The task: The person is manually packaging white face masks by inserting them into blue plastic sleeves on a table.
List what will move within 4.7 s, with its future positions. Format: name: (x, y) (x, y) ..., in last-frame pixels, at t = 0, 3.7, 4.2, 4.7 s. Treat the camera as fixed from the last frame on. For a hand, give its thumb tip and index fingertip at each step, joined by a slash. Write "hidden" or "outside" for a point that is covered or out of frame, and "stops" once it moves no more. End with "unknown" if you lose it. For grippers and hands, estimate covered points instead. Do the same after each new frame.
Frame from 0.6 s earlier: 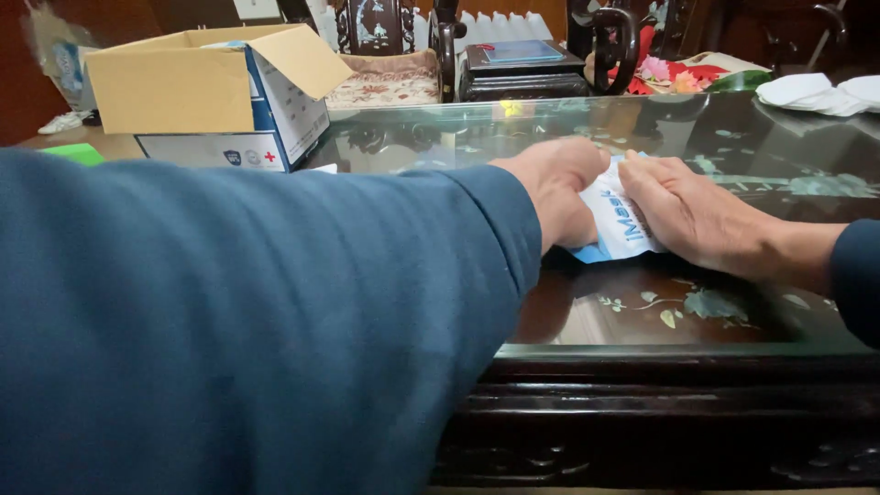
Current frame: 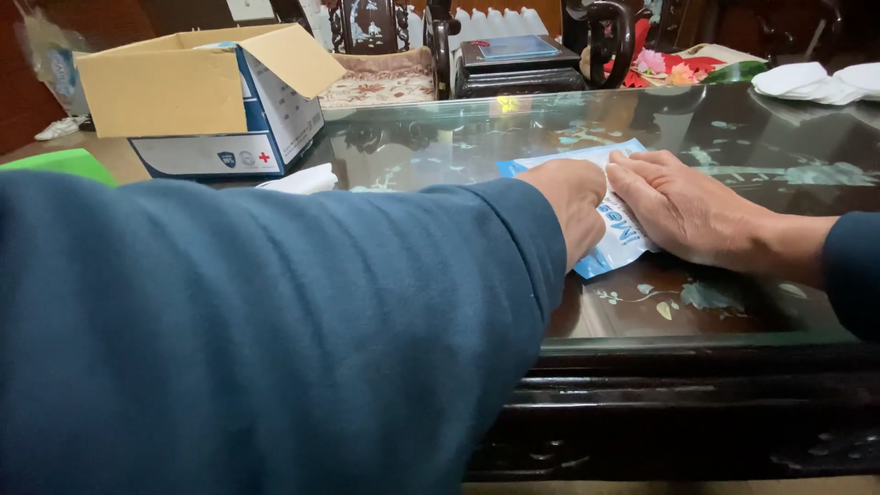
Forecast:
white folded face mask: (300, 180) (287, 190) (302, 108) (558, 150)
left hand: (553, 234)/(562, 234) (268, 212)/(233, 199) (276, 109)/(259, 135) (528, 132)/(533, 151)

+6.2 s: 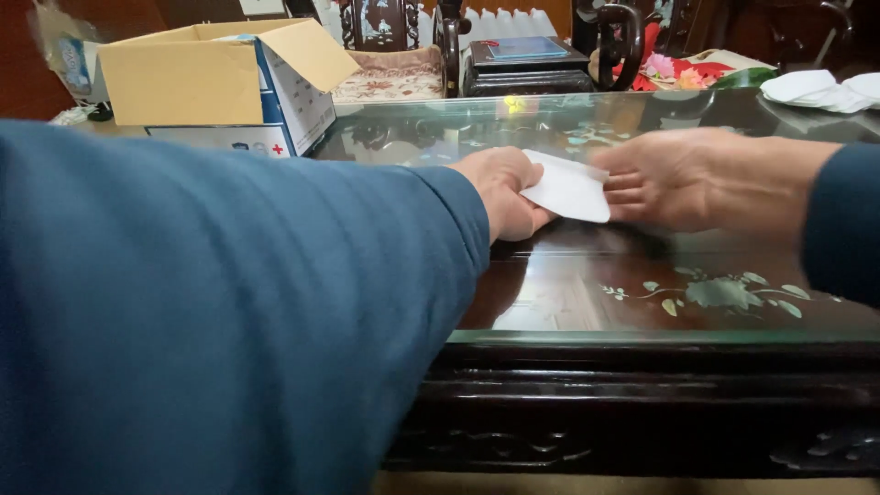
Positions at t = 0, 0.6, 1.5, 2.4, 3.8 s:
blue and white plastic mask sleeve: hidden (824, 185) (599, 199) (613, 207) (592, 206)
white folded face mask: (565, 186) (564, 188) (548, 193) hidden hidden
left hand: (540, 173)/(541, 165) (538, 180)/(543, 174) (527, 160)/(554, 166) (512, 216)/(541, 235) (451, 177)/(462, 188)
right hand: (584, 173)/(584, 172) (788, 191)/(839, 178) (607, 141)/(611, 161) (618, 168)/(638, 207) (591, 192)/(610, 223)

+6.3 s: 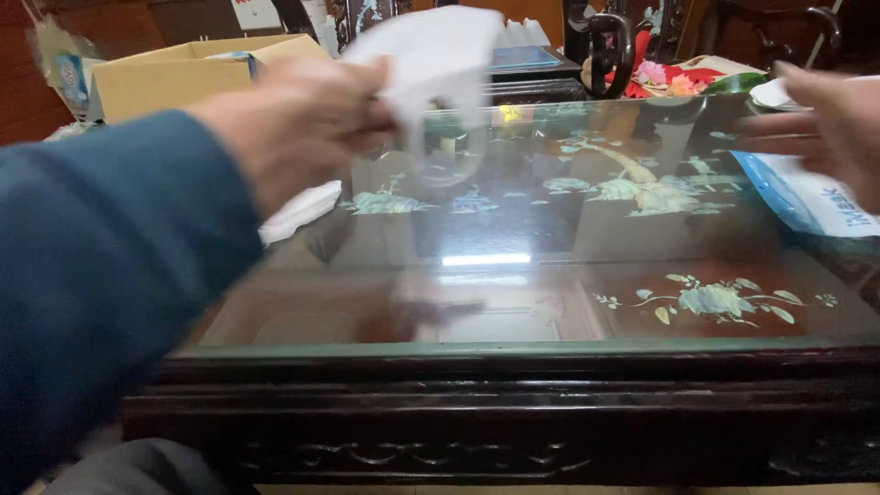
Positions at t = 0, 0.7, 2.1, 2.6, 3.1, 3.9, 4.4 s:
blue and white plastic mask sleeve: (814, 195) (814, 195) (814, 195) (795, 188) (645, 181) (608, 212) (619, 217)
white folded face mask: (429, 62) (557, 176) (544, 196) (547, 198) (558, 179) hidden hidden
left hand: (393, 70)/(384, 89) (540, 183)/(540, 189) (518, 189)/(524, 184) (517, 189)/(525, 187) (534, 173)/(538, 167) (592, 205)/(577, 200) (548, 222)/(558, 218)
right hand: (745, 54)/(730, 102) (552, 187)/(548, 194) (725, 129)/(758, 135) (773, 185)/(795, 191) (666, 150)/(672, 182) (609, 159)/(606, 153) (622, 151)/(643, 200)

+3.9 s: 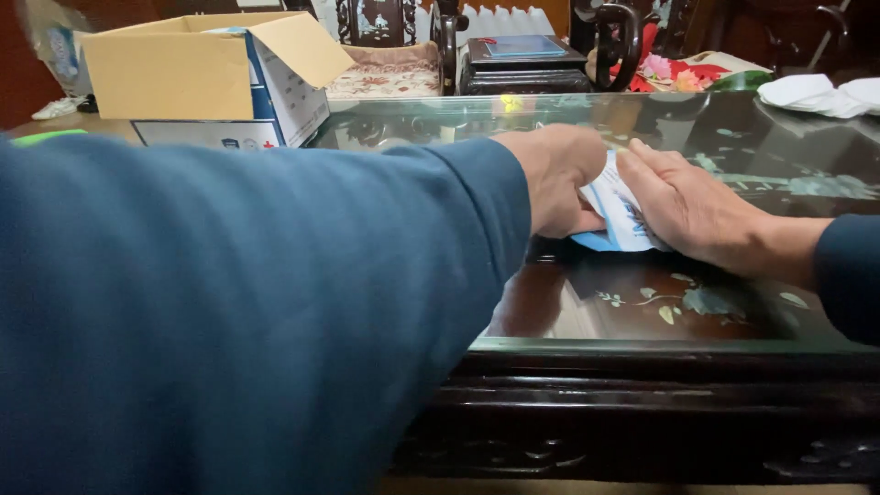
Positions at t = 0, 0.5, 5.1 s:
left hand: (600, 199)/(585, 193) (553, 215)/(562, 211) (273, 201)/(252, 205)
right hand: (621, 152)/(616, 146) (634, 144)/(653, 196) unknown

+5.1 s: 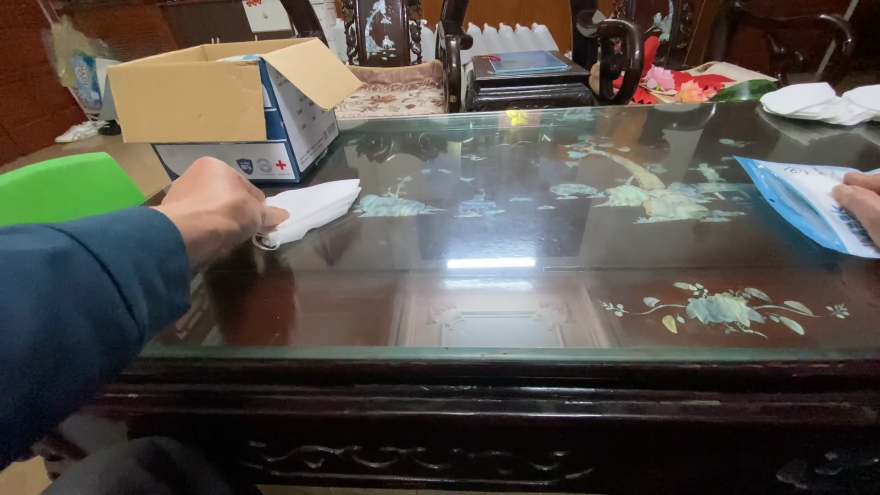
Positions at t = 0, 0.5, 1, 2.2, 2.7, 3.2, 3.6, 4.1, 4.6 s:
blue and white plastic mask sleeve: hidden hidden (816, 210) hidden hidden (802, 202) (684, 192) (603, 223) (625, 231)
white folded face mask: (311, 208) (312, 205) (432, 68) (550, 157) (553, 196) (559, 201) (614, 192) (555, 214) hidden
left hand: (286, 218)/(266, 223) (282, 222)/(251, 209) (384, 84)/(389, 103) (534, 206)/(550, 200) (535, 172)/(530, 175) (531, 201)/(536, 187) (583, 180)/(590, 174) (536, 196)/(554, 196) (563, 254)/(574, 241)

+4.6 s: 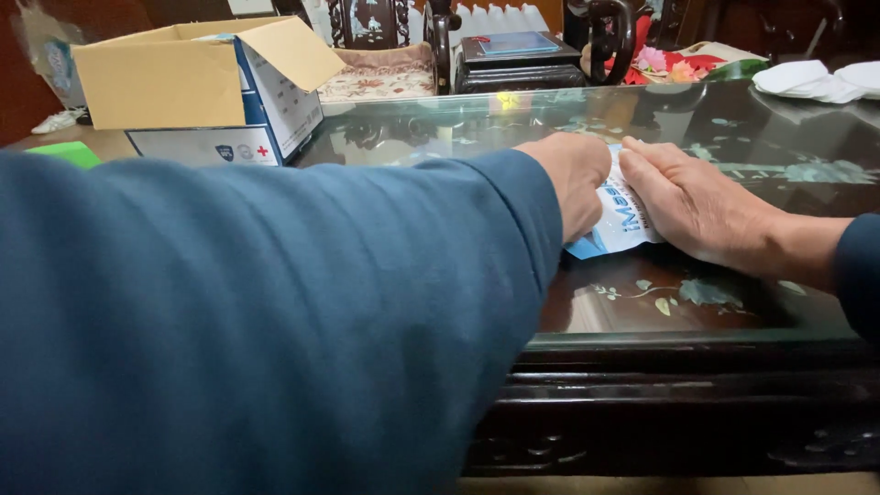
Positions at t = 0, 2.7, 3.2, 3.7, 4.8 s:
blue and white plastic mask sleeve: (615, 206) hidden hidden (842, 224) hidden
white folded face mask: hidden (289, 198) (285, 189) (547, 80) (546, 150)
left hand: (552, 232)/(564, 219) (268, 224)/(247, 206) (276, 222)/(238, 212) (487, 70)/(481, 87) (547, 190)/(557, 191)

